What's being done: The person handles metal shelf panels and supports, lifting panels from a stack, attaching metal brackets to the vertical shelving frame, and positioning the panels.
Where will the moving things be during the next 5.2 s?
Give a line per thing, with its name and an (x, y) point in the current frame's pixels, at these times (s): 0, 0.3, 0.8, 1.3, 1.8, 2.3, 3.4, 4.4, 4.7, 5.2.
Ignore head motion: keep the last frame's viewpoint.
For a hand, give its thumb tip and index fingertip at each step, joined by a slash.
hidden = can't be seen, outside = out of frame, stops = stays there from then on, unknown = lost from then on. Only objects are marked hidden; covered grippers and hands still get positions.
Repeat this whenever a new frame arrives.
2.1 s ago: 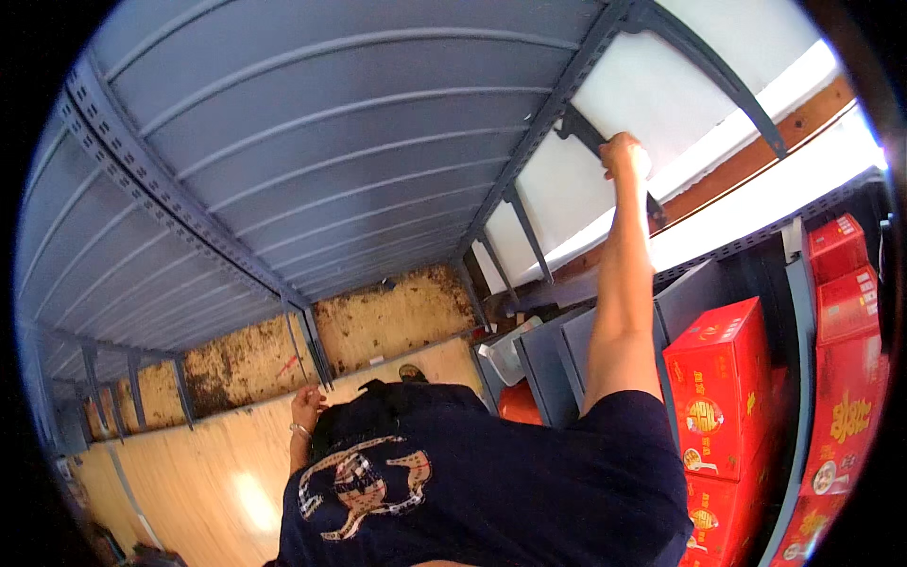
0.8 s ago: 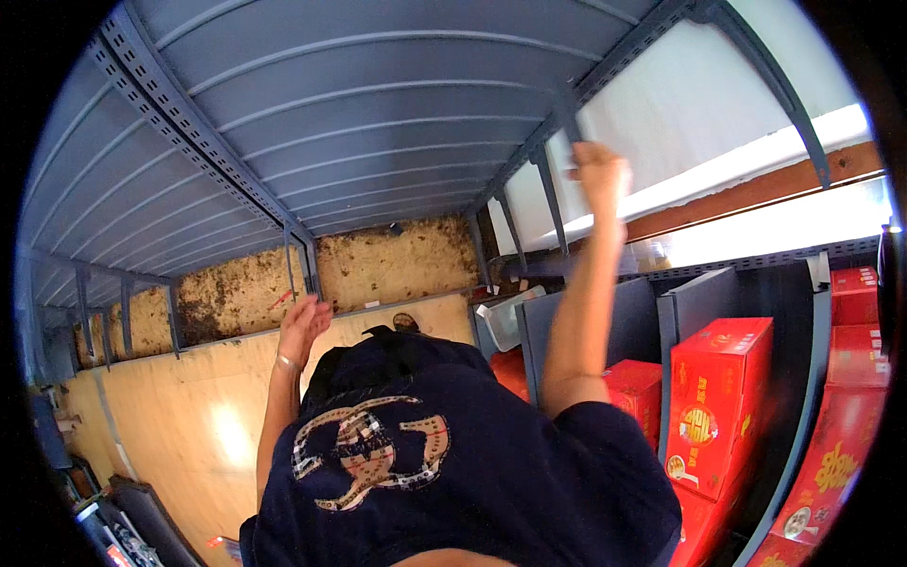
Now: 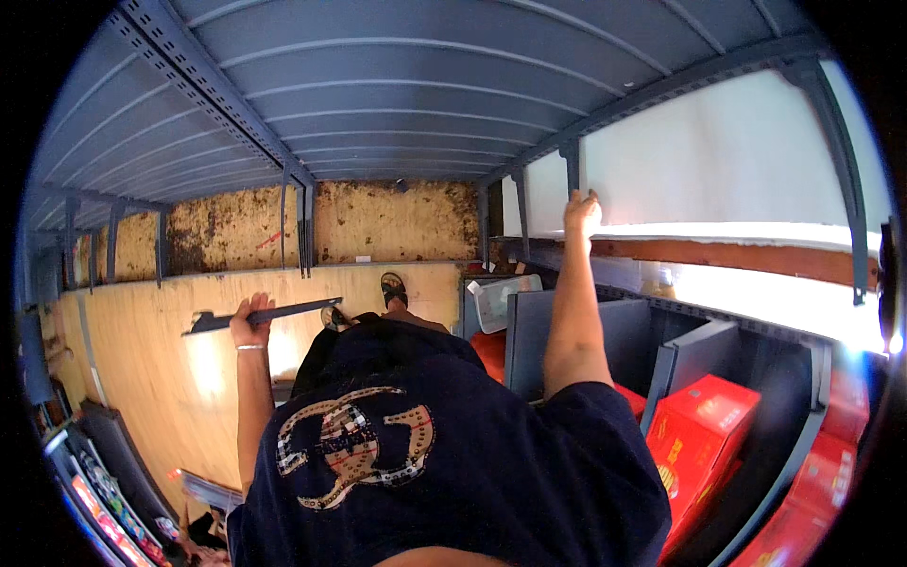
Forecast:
gray metal shelf bracket: (262, 315) (263, 372) (276, 328) (323, 274) (318, 306) (303, 356) (320, 346) (319, 356) (326, 350) (330, 338)
gray metal shelf bracket: (574, 184) (578, 183) (576, 182) (515, 202) (321, 314) hidden hidden hidden hidden hidden
left hand: (247, 304)/(249, 299) (244, 370)/(248, 362) (258, 315)/(262, 311) (314, 255)/(309, 243) (311, 288)/(325, 282) (290, 341)/(286, 333) (316, 336)/(313, 331) (313, 343)/(309, 339) (318, 337)/(317, 334) (327, 325)/(323, 321)
right hand: (573, 190)/(588, 193) (572, 195)/(571, 197) (571, 188)/(569, 198) (520, 206)/(517, 208) (334, 320)/(335, 298) (464, 250)/(466, 245) (513, 211)/(515, 209) (521, 209)/(520, 208) (525, 211)/(523, 211) (529, 207)/(527, 211)

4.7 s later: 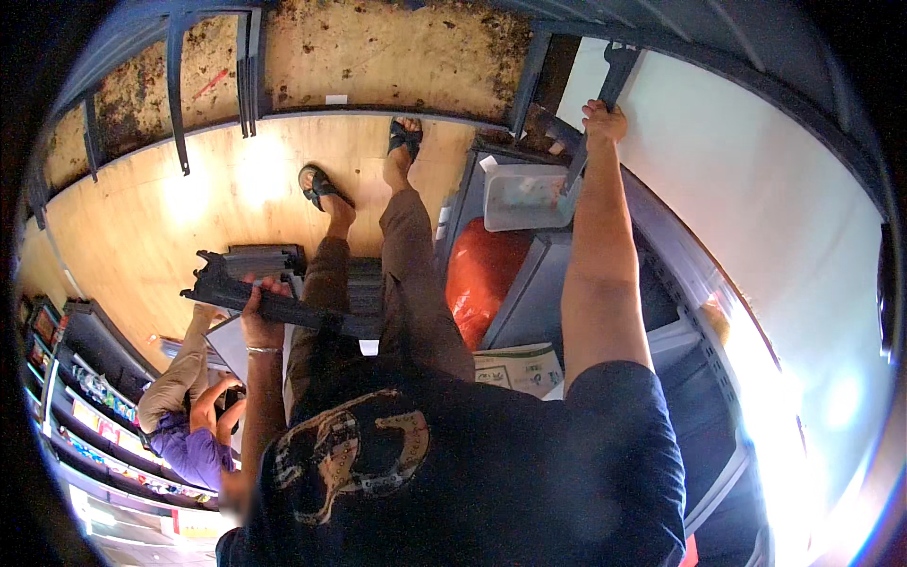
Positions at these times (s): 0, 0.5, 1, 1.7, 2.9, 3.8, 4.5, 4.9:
gray metal shelf bracket: (266, 302) (266, 298) (273, 276) (273, 262) (188, 270) (178, 283) (210, 381) (184, 311)
gray metal shelf bracket: (599, 116) (626, 119) (394, 122) hidden hidden hidden hidden hidden
left hand: (253, 287)/(253, 273) (260, 280)/(256, 267) (263, 253)/(268, 240) (211, 238)/(224, 223) (149, 269)/(155, 268) (131, 274)/(134, 273) (129, 365)/(165, 335) (147, 297)/(152, 302)
right hand: (607, 106)/(603, 104) (620, 113)/(615, 116) (408, 161)/(421, 153) (307, 440)/(297, 400) unknown

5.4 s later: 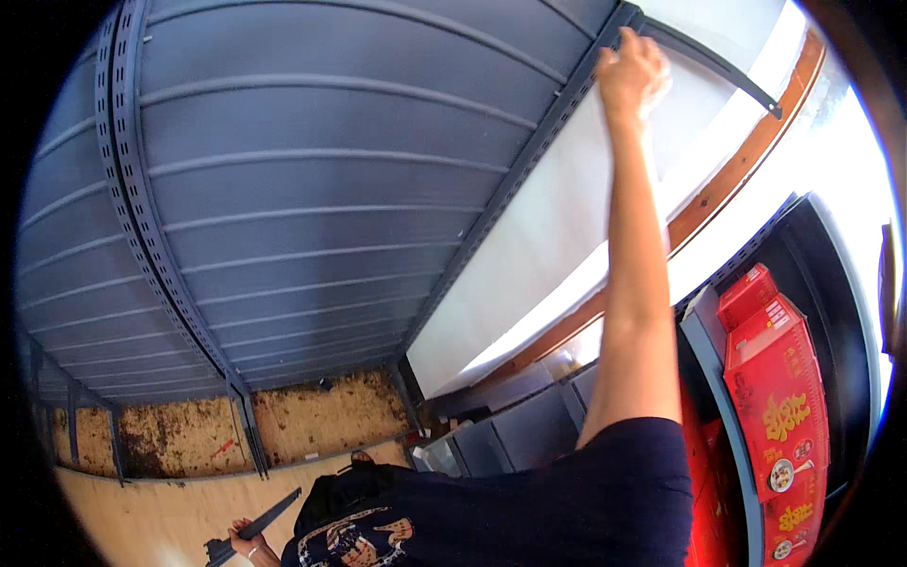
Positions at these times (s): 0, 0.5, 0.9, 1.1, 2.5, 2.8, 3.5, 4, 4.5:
gray metal shelf bracket: (255, 526) (269, 504) (267, 488) (265, 479) (275, 525) (257, 493) (254, 504) (258, 511) (302, 530)
gray metal shelf bracket: (704, 60) (707, 59) (713, 60) (702, 68) (714, 60) (584, 132) (207, 436) (259, 506) hidden
left hand: (227, 525)/(233, 526) (231, 515)/(241, 519) (236, 490)/(242, 490) (237, 476)/(243, 476) (248, 521)/(253, 520) (237, 485)/(231, 482) (234, 496)/(234, 495) (245, 512)/(245, 507) (293, 526)/(291, 520)
right hand: (613, 55)/(631, 36) (714, 74)/(714, 49) (710, 65)/(720, 53) (693, 72)/(708, 65) (721, 65)/(728, 57) unknown

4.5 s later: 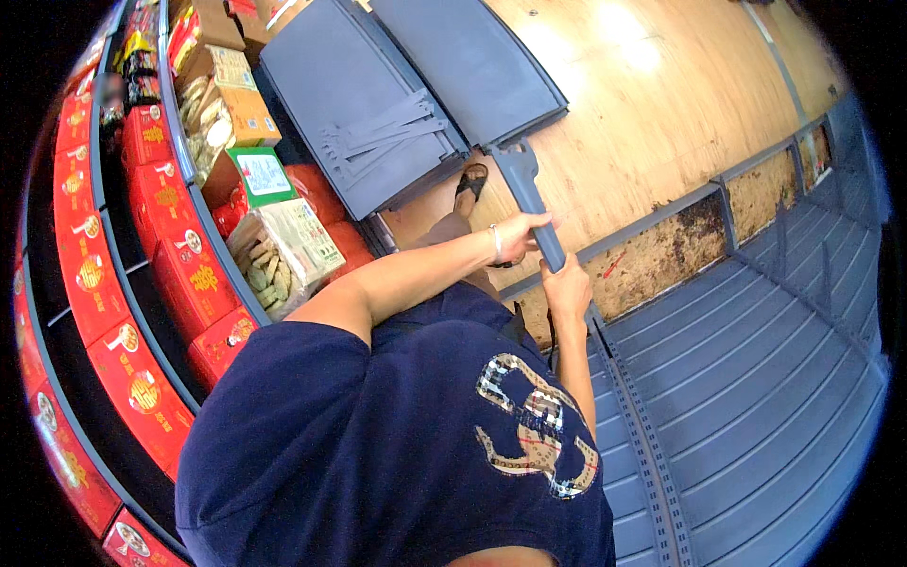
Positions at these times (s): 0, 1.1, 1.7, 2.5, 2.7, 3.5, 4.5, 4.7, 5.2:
gray metal shelf bracket: (539, 220) (379, 136) (381, 136) (389, 131) stops
gray metal shelf bracket: (635, 334) (635, 334) (635, 334) (635, 334) (623, 339) (620, 351) (612, 354) (609, 359) (616, 355)
left hand: (553, 222)/(554, 223) (362, 156)/(358, 140) (353, 151)/(352, 136) (419, 213)/(422, 208) (426, 220)/(429, 215) (447, 232)/(445, 227) (468, 225)/(470, 222) (474, 226)/(475, 224) (471, 200)/(472, 200)
right hand: (550, 265)/(567, 268) (519, 314)/(527, 306) (474, 264)/(479, 262) (591, 349)/(572, 346) (599, 356)/(586, 344) (575, 357)/(569, 357) (574, 367)/(567, 368) (573, 367)/(568, 363) (581, 359)/(575, 354)

